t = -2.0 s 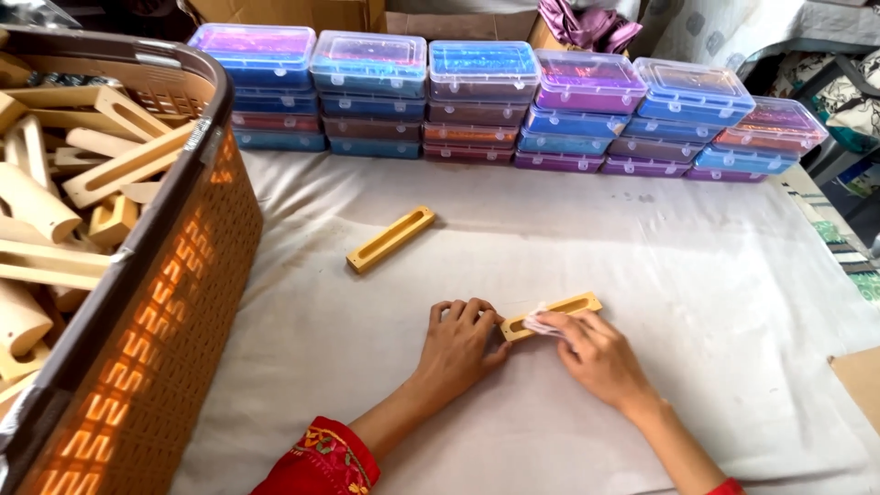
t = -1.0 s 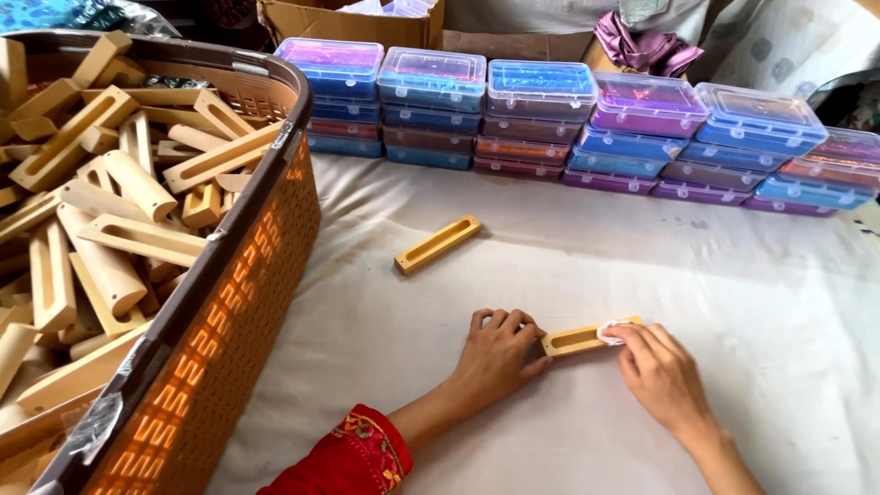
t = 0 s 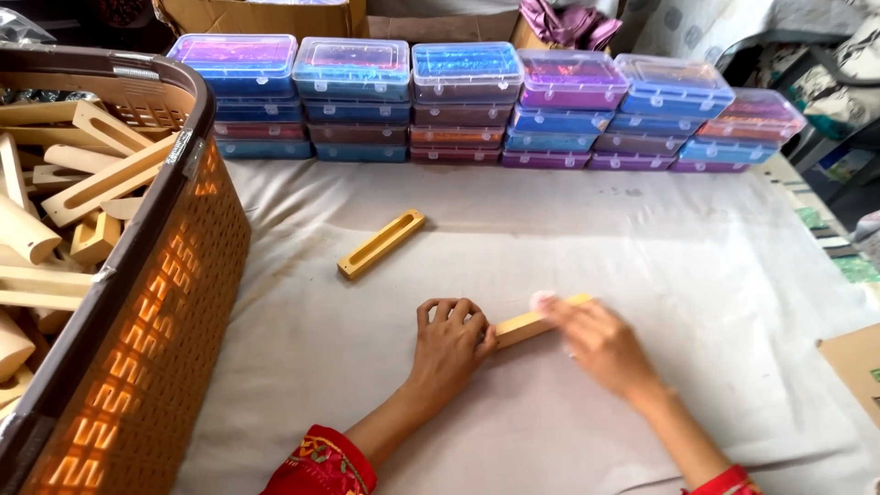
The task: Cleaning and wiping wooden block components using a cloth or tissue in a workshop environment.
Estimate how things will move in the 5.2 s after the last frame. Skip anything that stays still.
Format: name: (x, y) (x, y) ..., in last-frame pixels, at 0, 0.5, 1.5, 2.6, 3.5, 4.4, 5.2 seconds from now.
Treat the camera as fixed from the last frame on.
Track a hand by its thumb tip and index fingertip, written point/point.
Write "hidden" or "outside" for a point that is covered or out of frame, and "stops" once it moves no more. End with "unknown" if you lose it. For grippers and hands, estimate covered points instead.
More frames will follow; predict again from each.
small white cloth: (546, 304) (528, 307) (519, 311) (534, 292) (525, 318) (548, 314) (523, 308)
left hand: (493, 330)/(483, 325) (504, 345)/(499, 332) (500, 353)/(498, 292) (498, 328)/(496, 322) (505, 344)/(500, 317) (509, 348)/(502, 319) (500, 324)/(495, 319)
right hand: (563, 331)/(536, 309) (554, 343)/(527, 321) (548, 354)/(517, 328) (550, 335)/(528, 304) (540, 342)/(524, 320) (557, 330)/(545, 310) (548, 338)/(521, 313)

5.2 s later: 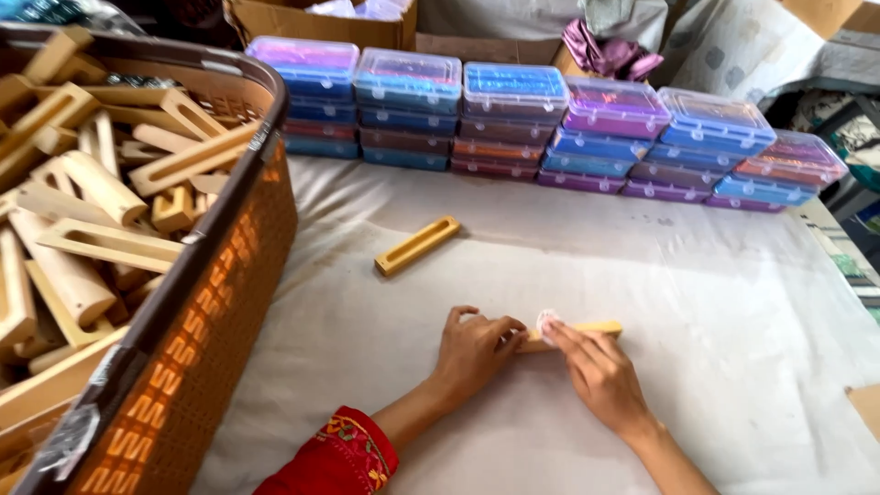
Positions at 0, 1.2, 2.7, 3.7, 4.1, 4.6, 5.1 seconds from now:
slotted wooden block: (569, 336) (564, 328) (564, 332) (566, 332) (561, 336) (530, 300) (530, 300)
slotted wooden block: (417, 246) (417, 246) (417, 246) (417, 246) (417, 246) (417, 246) (475, 243)
small white cloth: (549, 323) (560, 322) (537, 344) (533, 343) (609, 322) (766, 329) (782, 355)
left hand: (524, 336)/(519, 330) (523, 356)/(520, 332) (520, 358)/(511, 333) (521, 355)/(512, 333) (522, 352)/(511, 329) (445, 266)/(435, 240) (438, 253)/(437, 245)
right hand: (570, 355)/(547, 327) (574, 360)/(549, 341) (550, 360)/(534, 339) (559, 354)/(536, 335) (637, 329)/(609, 321) (741, 348)/(751, 329) (587, 328)/(595, 280)

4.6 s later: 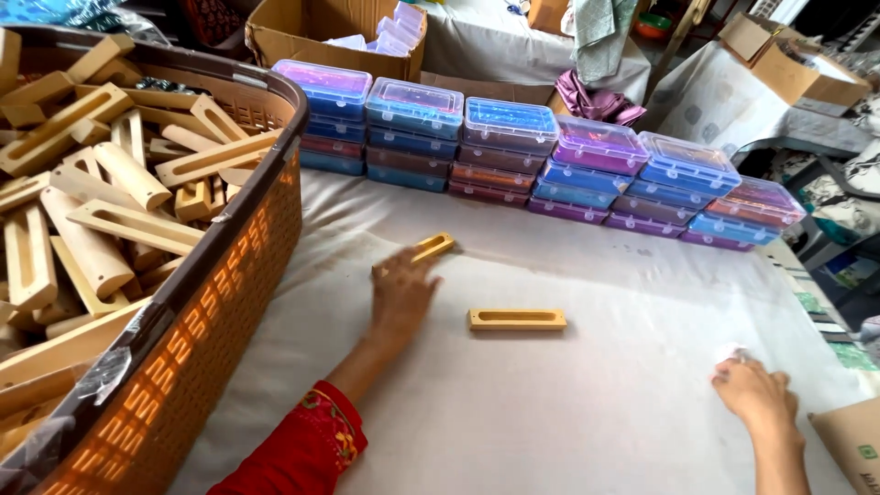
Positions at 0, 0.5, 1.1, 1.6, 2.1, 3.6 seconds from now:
slotted wooden block: (517, 319) (517, 319) (517, 319) (536, 353) (541, 353) (514, 366)
slotted wooden block: (418, 253) (473, 262) (541, 330) (548, 334) (546, 338) (518, 351)
small white cloth: (737, 359) (747, 377) (747, 377) (747, 377) (747, 377) (806, 375)
left hand: (442, 284)/(435, 259) (438, 270)/(436, 263) (495, 296)/(500, 316) (501, 351)/(499, 297) (501, 355)/(500, 319) (475, 371)/(468, 324)
right hand: (715, 378)/(724, 360) (573, 346)/(580, 301) (557, 358)/(560, 317) (564, 351)/(567, 323) (558, 370)/(557, 336) (866, 376)/outside

